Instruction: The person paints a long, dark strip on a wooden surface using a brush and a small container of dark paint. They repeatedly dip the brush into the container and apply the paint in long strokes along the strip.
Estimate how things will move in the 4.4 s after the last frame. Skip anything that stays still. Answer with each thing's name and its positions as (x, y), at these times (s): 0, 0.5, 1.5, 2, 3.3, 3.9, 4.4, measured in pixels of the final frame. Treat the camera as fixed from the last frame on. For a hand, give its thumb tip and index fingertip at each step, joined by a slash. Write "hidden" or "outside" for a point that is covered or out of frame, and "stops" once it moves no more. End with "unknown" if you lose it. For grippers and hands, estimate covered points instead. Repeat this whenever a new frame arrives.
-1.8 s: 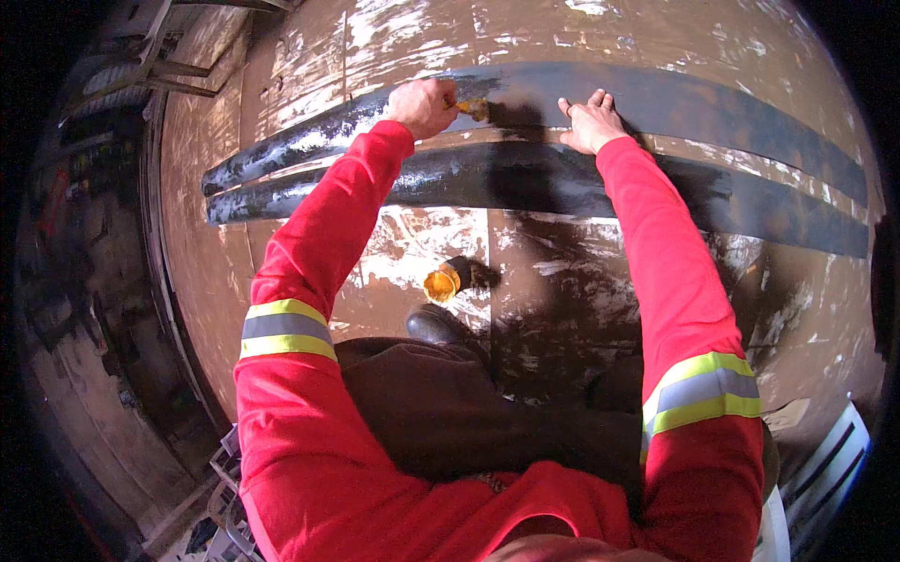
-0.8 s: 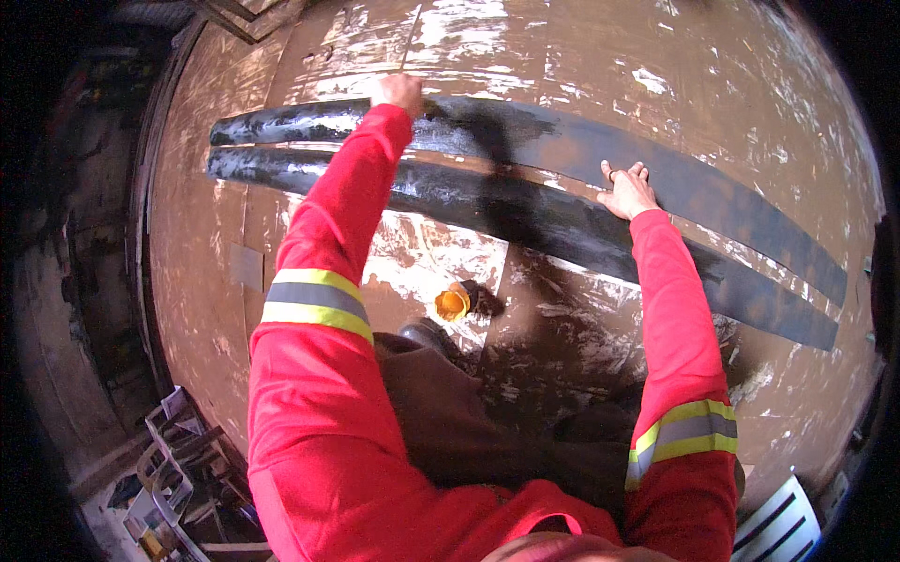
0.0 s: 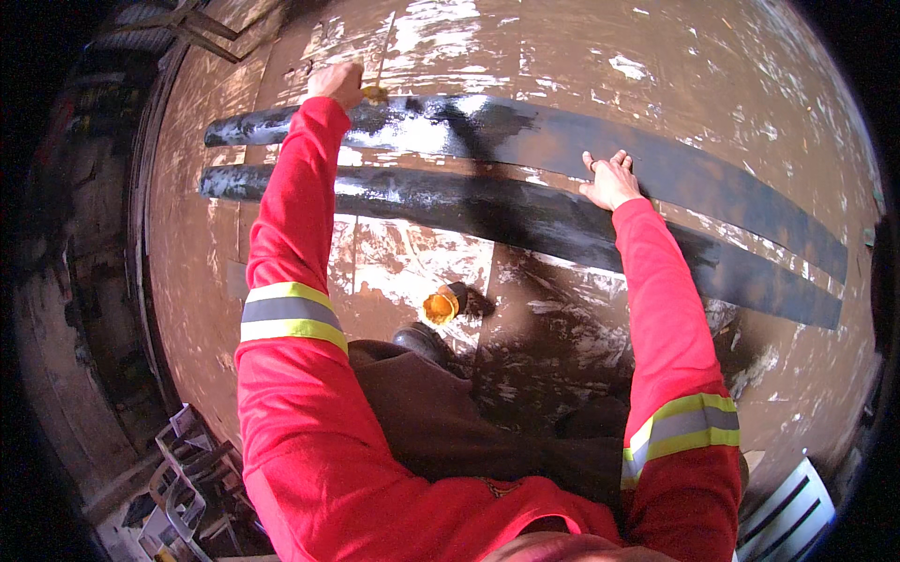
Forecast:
yellow-handled paintbrush: (368, 94) (384, 106) (468, 109) (484, 145) (358, 174) (427, 311) (447, 301)
left hand: (358, 86)/(355, 84) (375, 99)/(373, 92) (451, 98)/(455, 94) (477, 133)/(472, 130) (329, 173)/(324, 161) (398, 313)/(412, 306) (437, 314)/(444, 308)
right hand: (585, 189)/(587, 153) (580, 187)/(589, 157) (561, 176)/(557, 148) (564, 174)/(558, 148) (528, 321)/(526, 313) (463, 321)/(470, 282) (455, 317)/(457, 286)

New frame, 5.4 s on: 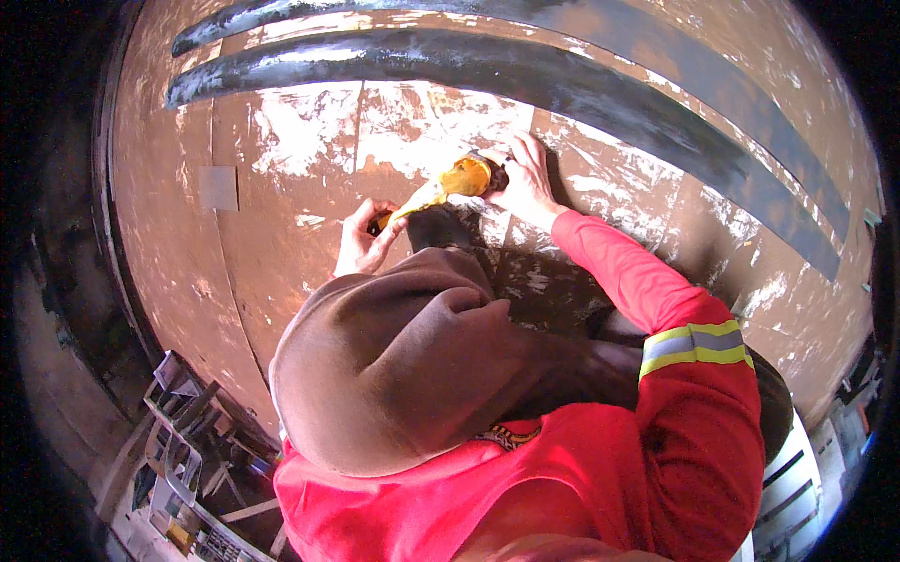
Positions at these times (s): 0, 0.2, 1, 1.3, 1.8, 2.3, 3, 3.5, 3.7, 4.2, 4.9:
yellow-handled paintbrush: (419, 201) (426, 193) (433, 195) (421, 199) (393, 101) (639, 4) outside outside outside (606, 7) (615, 1)
left hand: (403, 222)/(395, 214) (402, 218)/(402, 216) (419, 218)/(419, 219) (410, 223)/(410, 222) (370, 150)/(377, 146) outside outside outside outside outside outside
right hand: (487, 194)/(485, 153) (486, 194)/(482, 152) (495, 196)/(489, 149) (524, 195)/(508, 144) (712, 112)/(696, 82) (699, 92)/(683, 63) (683, 102)/(673, 66) (686, 93)/(672, 67) (681, 86)/(670, 62) (670, 90)/(656, 60) (672, 93)/(660, 63)

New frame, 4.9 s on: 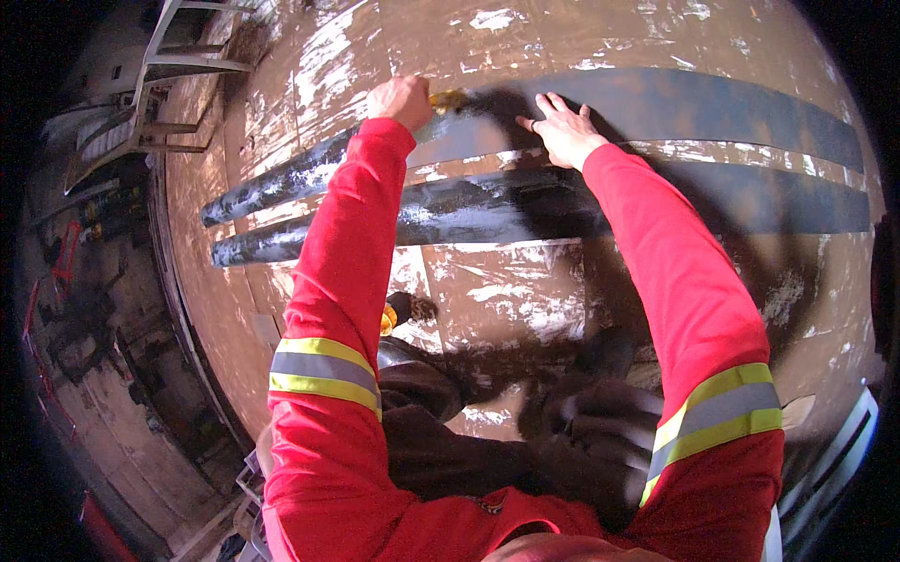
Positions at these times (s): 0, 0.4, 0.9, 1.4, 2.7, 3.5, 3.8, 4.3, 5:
yellow-handled paintbrush: (442, 101) (368, 122) (452, 110) (416, 155) (430, 149) (463, 133) (464, 106) (456, 142) (459, 104)
left hand: (424, 98)/(422, 95) (353, 117)/(344, 117) (435, 112)/(432, 110) (404, 148)/(398, 145) (418, 144)/(411, 141) (451, 129)/(440, 120) (447, 116)/(435, 111) (444, 133)/(438, 131) (443, 105)/(436, 103)

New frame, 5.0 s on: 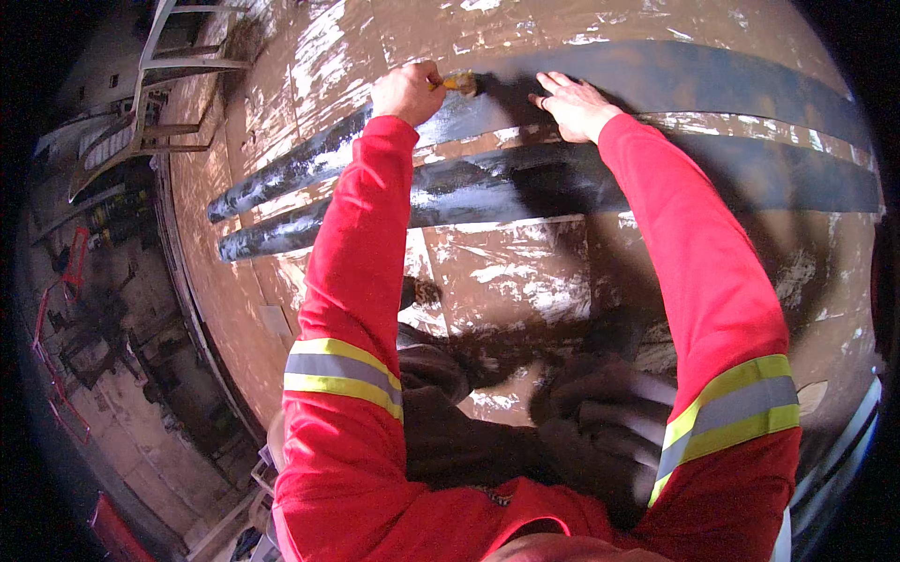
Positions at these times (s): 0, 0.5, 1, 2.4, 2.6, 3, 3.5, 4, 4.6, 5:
yellow-handled paintbrush: (454, 83) (464, 119) (490, 108) (344, 316) (368, 317) (388, 303) (425, 304) (431, 323) (414, 329) (436, 324)
left hand: (438, 85)/(432, 83) (441, 117)/(436, 114) (471, 110)/(459, 105) (329, 336)/(329, 331) (356, 331)/(354, 327) (380, 310)/(379, 306) (421, 317)/(416, 313) (430, 346)/(421, 344) (418, 359)/(418, 353) (443, 348)/(445, 343)
right hand: (565, 121)/(537, 97) (565, 120)/(535, 96) (568, 120)/(546, 105) (435, 289)/(414, 268) (423, 307)/(400, 273) (424, 305)/(400, 280) (460, 302)/(432, 279) (477, 288)/(451, 261) (479, 285)/(454, 258) (517, 296)/(487, 267)

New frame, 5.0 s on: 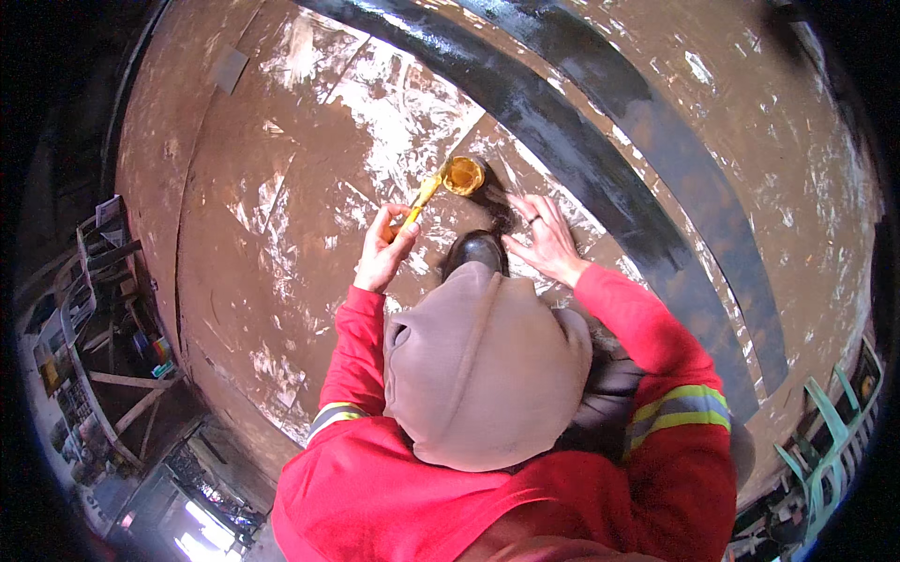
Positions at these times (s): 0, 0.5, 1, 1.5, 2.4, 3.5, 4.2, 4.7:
yellow-handled paintbrush: (423, 197) (422, 193) (428, 196) (363, 65) (608, 52) (643, 77) (642, 102) (670, 153)
left hand: (411, 223)/(414, 219) (408, 225)/(405, 219) (411, 228)/(414, 226) (344, 154)/(378, 143) (607, 47)/(598, 36) (646, 72)/(637, 57) (643, 95)/(636, 71) (664, 138)/(655, 126)
right hand: (512, 236)/(515, 195) (693, 245)/(684, 220) (707, 238)/(702, 220) (708, 227)/(707, 201) (688, 225)/(683, 191) (687, 230)/(685, 193) (690, 230)/(685, 192) (695, 232)/(686, 194)

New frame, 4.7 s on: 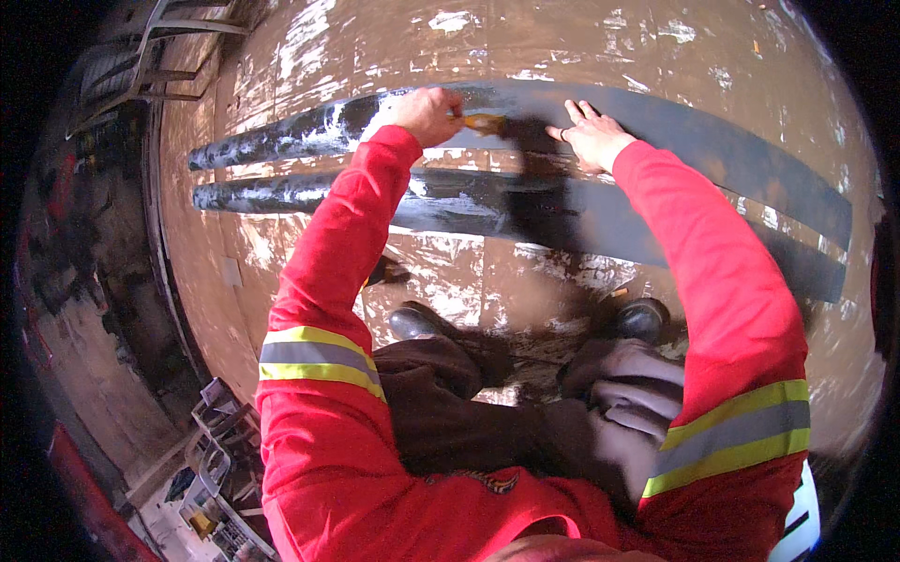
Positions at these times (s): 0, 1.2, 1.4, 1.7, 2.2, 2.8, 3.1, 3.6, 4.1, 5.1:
yellow-handled paintbrush: (480, 122) (473, 99) (434, 96) (407, 91) (424, 110) (418, 133) (420, 138) (425, 137) (452, 100) (310, 307)
left hand: (456, 122)/(445, 119) (452, 98)/(447, 96) (421, 91)/(410, 89) (390, 84)/(387, 85) (432, 107)/(405, 98) (402, 130)/(395, 126) (404, 132)/(396, 129) (428, 132)/(397, 128) (432, 98)/(427, 94) (286, 316)/(285, 311)
right hand: (588, 155)/(550, 130) (601, 147)/(562, 133) (599, 147)/(559, 133) (599, 149)/(559, 133) (598, 151)/(558, 134) (596, 151)/(557, 130) (599, 148)/(560, 131) (598, 146)/(556, 131) (596, 149)/(556, 131) (445, 264)/(425, 242)

